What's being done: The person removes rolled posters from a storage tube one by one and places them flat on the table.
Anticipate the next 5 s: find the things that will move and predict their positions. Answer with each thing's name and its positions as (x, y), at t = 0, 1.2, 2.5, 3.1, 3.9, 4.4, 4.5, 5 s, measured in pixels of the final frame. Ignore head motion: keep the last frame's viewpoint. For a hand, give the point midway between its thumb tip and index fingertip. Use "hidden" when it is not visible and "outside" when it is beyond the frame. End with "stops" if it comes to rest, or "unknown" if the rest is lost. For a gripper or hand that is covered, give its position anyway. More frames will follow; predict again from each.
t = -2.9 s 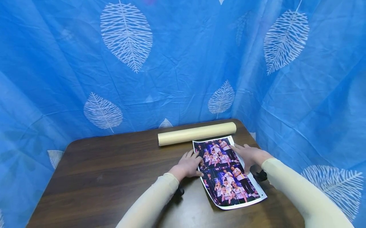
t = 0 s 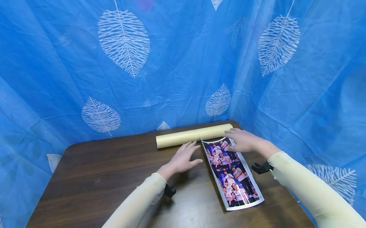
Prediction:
left hand: (202, 153) (156, 142) (158, 143) (157, 145) (153, 147) stops
right hand: (226, 142) (169, 139) (161, 142) (161, 142) (161, 140) (157, 141) (158, 141) (157, 144)

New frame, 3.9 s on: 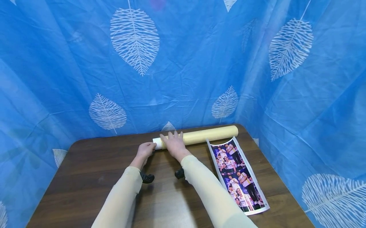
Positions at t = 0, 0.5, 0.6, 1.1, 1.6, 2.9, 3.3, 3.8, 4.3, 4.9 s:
left hand: (157, 147) (157, 145) (158, 145) (158, 145) (160, 144) (156, 145) (157, 145) (155, 146) (151, 148) (148, 148)

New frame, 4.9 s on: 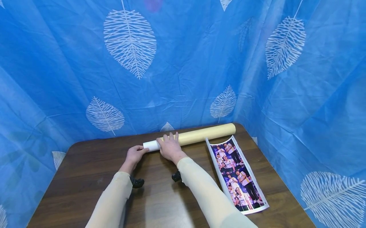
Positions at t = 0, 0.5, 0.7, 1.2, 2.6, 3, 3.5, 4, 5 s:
group photo poster with white back: (151, 146) (150, 146) (150, 146) (150, 146) (148, 146) (147, 147) (146, 147) (145, 147) (142, 148)
left hand: (147, 150) (146, 150) (146, 150) (145, 150) (139, 149) (137, 149) (134, 148) (130, 148) (125, 149)

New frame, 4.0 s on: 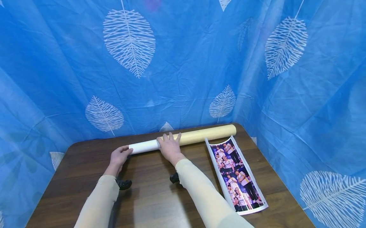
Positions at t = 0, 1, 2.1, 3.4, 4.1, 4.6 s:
group photo poster with white back: (144, 147) (142, 148) (139, 149) (135, 149) (131, 150) (129, 150)
left hand: (130, 148) (124, 149) (120, 152) (111, 153) (104, 155) (99, 155)

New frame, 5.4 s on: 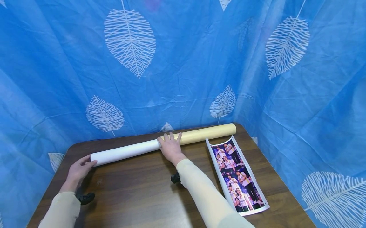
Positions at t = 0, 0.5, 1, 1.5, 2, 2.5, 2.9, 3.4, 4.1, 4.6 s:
group photo poster with white back: (125, 152) (121, 155) (118, 152) (118, 147) (118, 142) (136, 140) (155, 149) (162, 151) (163, 157) (164, 156)
left hand: (91, 158) (84, 162) (82, 160) unknown
right hand: (160, 144) (160, 144) (161, 144) (159, 141) (166, 133) (162, 136) (170, 150) (173, 153) (182, 142) (188, 145)

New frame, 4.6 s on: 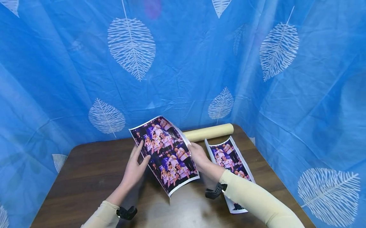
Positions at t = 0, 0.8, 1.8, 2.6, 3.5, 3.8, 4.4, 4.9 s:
group photo poster with white back: (165, 155) (172, 172) (177, 185) stops
left hand: (145, 148) (150, 163) (156, 179) (156, 178) (156, 175) (157, 177) (158, 197) (157, 205)
right hand: (188, 145) (190, 157) (194, 171) (193, 170) (192, 168) (194, 171) (197, 187) (198, 194)

